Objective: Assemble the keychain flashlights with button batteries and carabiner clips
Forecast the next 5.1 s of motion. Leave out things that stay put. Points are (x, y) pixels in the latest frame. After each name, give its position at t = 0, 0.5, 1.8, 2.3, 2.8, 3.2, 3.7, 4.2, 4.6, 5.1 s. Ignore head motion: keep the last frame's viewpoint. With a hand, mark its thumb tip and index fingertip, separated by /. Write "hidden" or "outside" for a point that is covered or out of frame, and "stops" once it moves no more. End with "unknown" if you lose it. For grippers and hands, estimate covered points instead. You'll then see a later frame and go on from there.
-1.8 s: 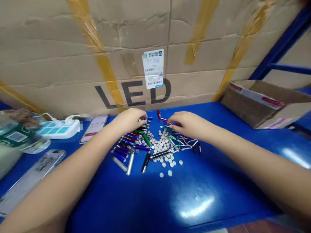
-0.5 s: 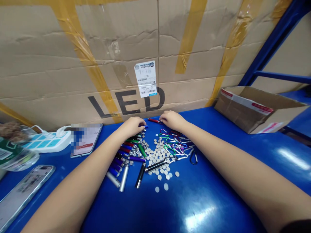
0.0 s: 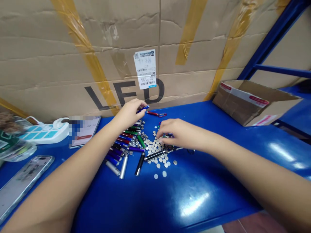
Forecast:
blue flashlight: (143, 109) (143, 134) hidden hidden hidden (143, 137) (145, 137) (145, 140) (141, 133) (141, 133)
left hand: (145, 111)/(147, 108) (149, 137)/(152, 134) unknown
right hand: (160, 139)/(157, 140) (162, 144)/(160, 148) unknown

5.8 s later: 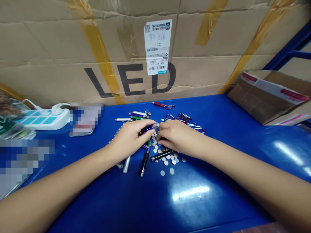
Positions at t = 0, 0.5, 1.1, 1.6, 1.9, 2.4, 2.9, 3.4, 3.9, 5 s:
right hand: (160, 140)/(160, 142) (160, 131)/(159, 133) (163, 125)/(161, 123) (164, 140)/(163, 140) (164, 139)/(163, 140) (162, 127)/(160, 125) (168, 131)/(167, 132) (164, 139)/(162, 137) (162, 140)/(159, 144) (166, 130)/(167, 133)

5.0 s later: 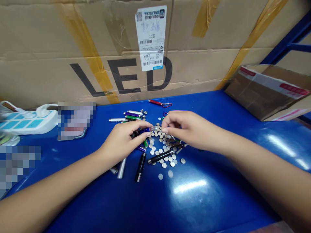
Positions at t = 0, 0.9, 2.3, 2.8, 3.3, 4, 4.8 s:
blue flashlight: (143, 131) (145, 133) (146, 132) (142, 130) (141, 127) (133, 121) (134, 121)
left hand: (149, 133)/(152, 128) (151, 135)/(154, 129) (153, 135)/(154, 129) (149, 132)/(152, 127) (147, 129)/(149, 124) (142, 122)/(143, 116) (141, 122)/(143, 117)
right hand: (162, 130)/(164, 134) (168, 135)/(157, 134) (161, 131)/(156, 127) (169, 128)/(165, 127) (172, 140)/(169, 140) (156, 130)/(153, 128) (148, 125)/(148, 126)

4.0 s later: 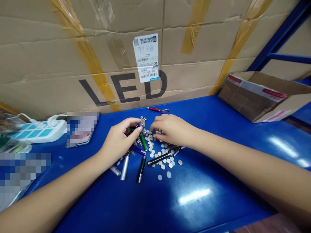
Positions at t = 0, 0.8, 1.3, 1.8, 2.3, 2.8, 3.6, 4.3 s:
blue flashlight: (134, 127) (135, 127) (144, 137) (146, 138) (154, 140) (157, 141) (144, 132) (139, 131)
silver flashlight end cap: hidden hidden (155, 131) (157, 136) (161, 139) (161, 141) (151, 125) (144, 127)
left hand: (142, 128)/(142, 123) (141, 128)/(143, 123) (150, 138)/(153, 133) (151, 139)/(155, 137) (148, 144)/(155, 141) (147, 147)/(157, 144) (149, 135)/(149, 138) (146, 132)/(148, 133)
right hand: (155, 134)/(152, 133) (147, 131)/(147, 132) (159, 131)/(157, 131) (162, 135)/(159, 137) (158, 136)/(163, 146) (157, 135)/(163, 153) (171, 122)/(176, 129) (180, 128)/(179, 131)

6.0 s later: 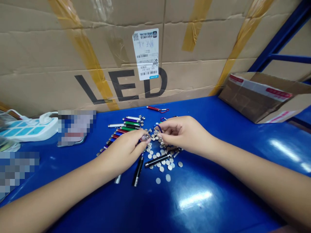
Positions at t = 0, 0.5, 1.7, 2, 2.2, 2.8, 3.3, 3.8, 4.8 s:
blue flashlight: (143, 139) (142, 134) (148, 138) (151, 136) (149, 132) (148, 107) (145, 111) stops
blue carabiner clip: (158, 130) (155, 134) (156, 128) (156, 128) (155, 128) (159, 106) (157, 113) stops
silver flashlight end cap: (146, 137) (146, 131) (152, 133) (153, 133) (151, 129) (154, 107) (150, 113) stops
left hand: (150, 138)/(149, 143) (151, 133)/(146, 140) (153, 136)/(149, 145) (154, 137)/(150, 146) (150, 133)/(143, 143) (146, 110)/(146, 109) (143, 112)/(145, 110) (130, 118)/(133, 119) (133, 116)/(136, 116)
right hand: (158, 136)/(156, 136) (157, 140)/(157, 142) (160, 131)/(164, 129) (159, 131)/(163, 129) (157, 130)/(162, 129) (160, 109)/(162, 115) (159, 109)/(160, 114) (159, 110)/(156, 112) (158, 128)/(156, 131)

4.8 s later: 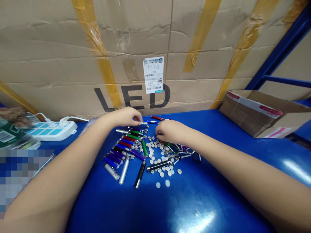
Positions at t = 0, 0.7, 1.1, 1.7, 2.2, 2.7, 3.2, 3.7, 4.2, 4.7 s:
silver flashlight: (140, 123) (150, 131) (156, 134) (158, 138) (148, 127) (148, 128) (149, 130) stops
left hand: (139, 124)/(141, 124) (151, 133)/(154, 130) (155, 140)/(159, 137) (155, 142)/(159, 138) (148, 130)/(150, 126) (149, 131)/(152, 128) (149, 133)/(152, 130) (152, 136)/(154, 133) (149, 133)/(152, 130) (149, 134)/(153, 130)
right hand: (160, 136)/(159, 139) (162, 128)/(159, 129) (163, 139)/(162, 135) (165, 137)/(164, 134) (158, 138)/(157, 139) (160, 140)/(159, 143) (163, 130)/(164, 131) (161, 128)/(161, 130) (165, 130)/(163, 130) (160, 131)/(161, 130)

